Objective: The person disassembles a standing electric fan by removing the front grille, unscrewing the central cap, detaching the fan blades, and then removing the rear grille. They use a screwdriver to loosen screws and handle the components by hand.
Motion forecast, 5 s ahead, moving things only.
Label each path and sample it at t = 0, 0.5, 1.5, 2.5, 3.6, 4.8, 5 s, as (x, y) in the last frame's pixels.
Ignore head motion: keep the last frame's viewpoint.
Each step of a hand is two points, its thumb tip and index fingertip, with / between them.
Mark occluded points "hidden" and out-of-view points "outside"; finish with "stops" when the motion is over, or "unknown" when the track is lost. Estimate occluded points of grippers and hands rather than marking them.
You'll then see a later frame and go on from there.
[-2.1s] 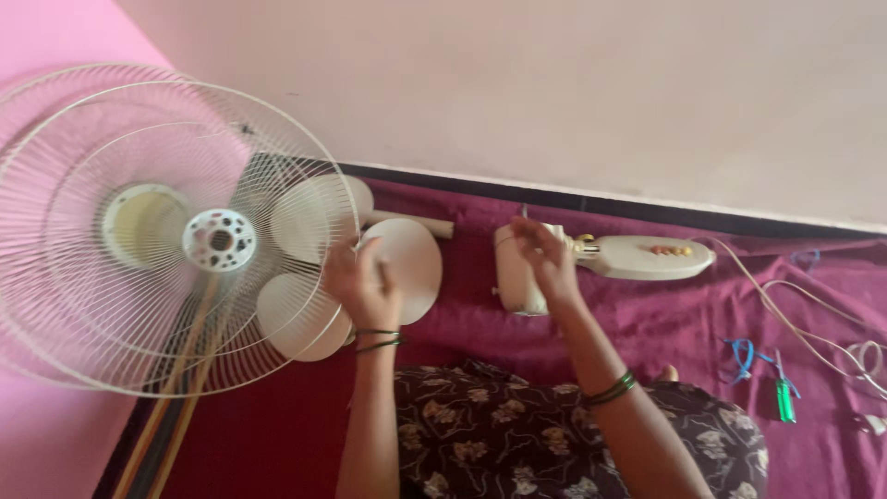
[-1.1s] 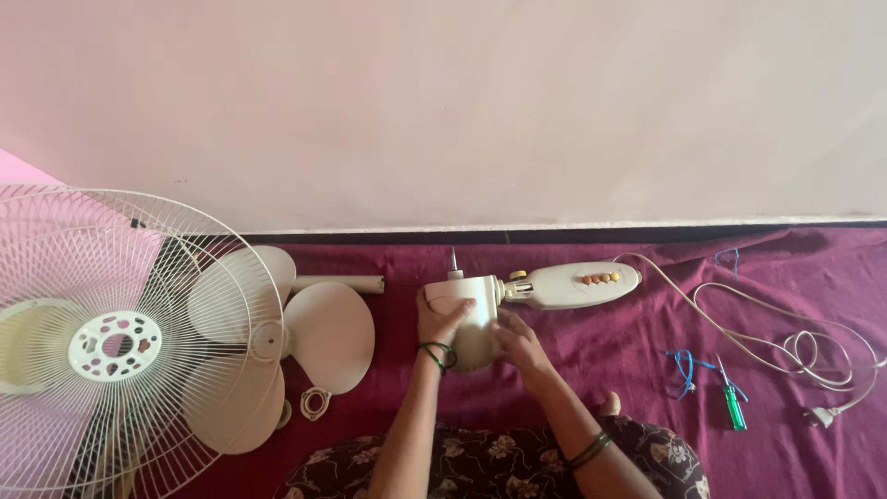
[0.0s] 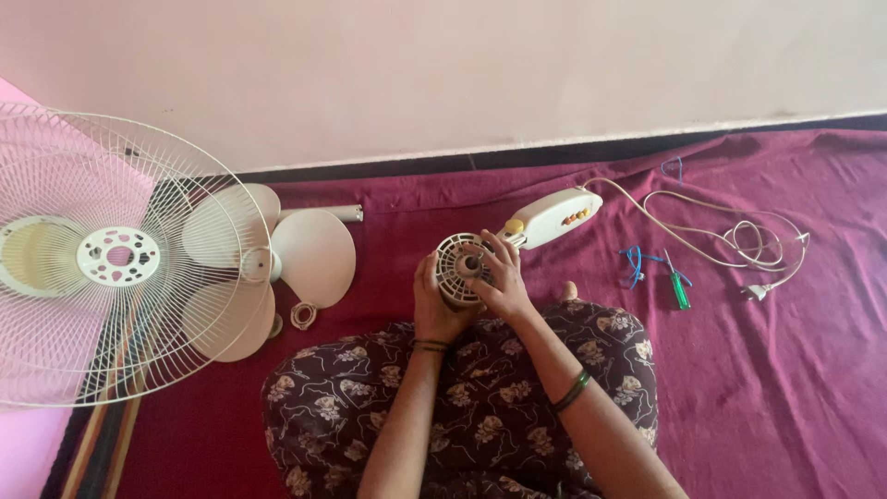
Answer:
green-handled screwdriver: (676, 283) (676, 283) (676, 283) (618, 265) (465, 277) stops
left hand: (483, 303)/(429, 253) (470, 282)/(437, 244) (489, 295)/(438, 239) (490, 302)/(439, 248) (484, 304)/(434, 249) stops
right hand: (470, 286)/(468, 247) (465, 295)/(462, 259) (549, 267)/(549, 239) (618, 271)/(615, 253) (467, 270)/(463, 268) stops

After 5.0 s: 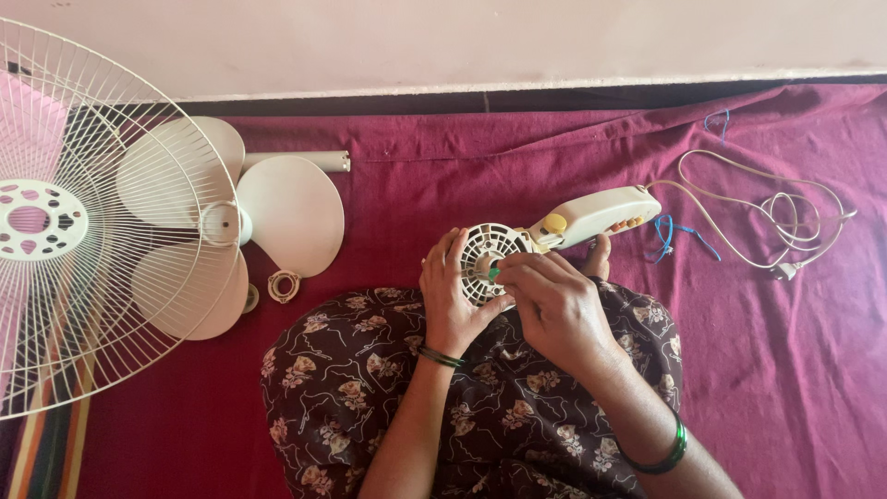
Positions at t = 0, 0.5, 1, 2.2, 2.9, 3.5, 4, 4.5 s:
white fan motor housing with control column: (541, 237) (543, 238) (543, 239) (553, 225) (566, 220) stops
green-handled screwdriver: (496, 274) (496, 279) (504, 277) (542, 268) (562, 260) (547, 297) (537, 294) (536, 292)
left hand: (514, 300)/(463, 231) (515, 299)/(465, 233) (520, 306)/(466, 236) (510, 277)/(517, 255) (542, 297)/(513, 235) (540, 305)/(499, 218) (531, 300)/(494, 219) (532, 301)/(493, 221)
right hand: (517, 283)/(504, 277) (506, 288)/(489, 265) (523, 276)/(509, 257) (545, 292)/(536, 275) (549, 286)/(551, 247) (527, 307)/(521, 297) (519, 305)/(511, 294) (521, 304)/(512, 291)

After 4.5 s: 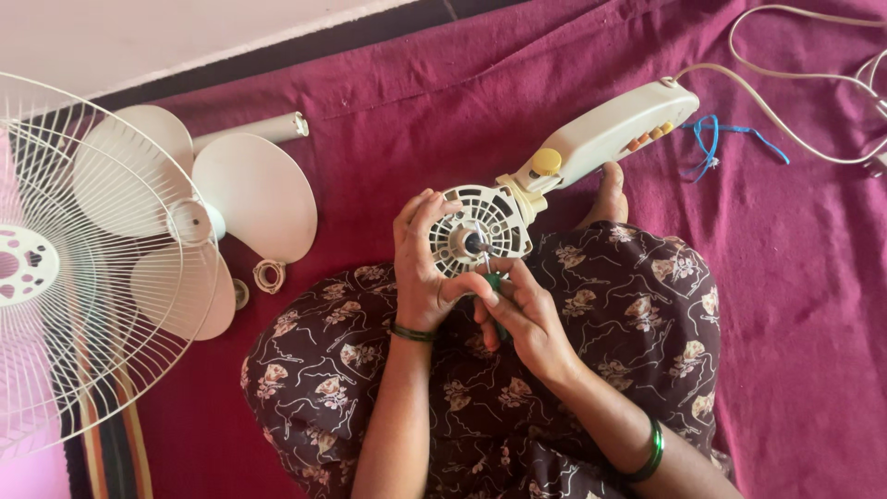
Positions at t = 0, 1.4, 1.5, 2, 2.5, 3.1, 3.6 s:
white fan motor housing with control column: (527, 187) (497, 197) (496, 196) (498, 197) (501, 194) stops
green-handled screwdriver: (493, 281) (498, 250) (498, 248) (494, 252) (498, 250) (499, 254) (497, 257)
left hand: (491, 293)/(439, 198) (413, 260)/(423, 197) (415, 256)/(418, 199) (413, 245)/(415, 198) (416, 244)/(416, 200) (418, 236)/(416, 199) (416, 234)/(415, 197)
right hand: (488, 290)/(479, 274) (467, 248)/(481, 240) stops

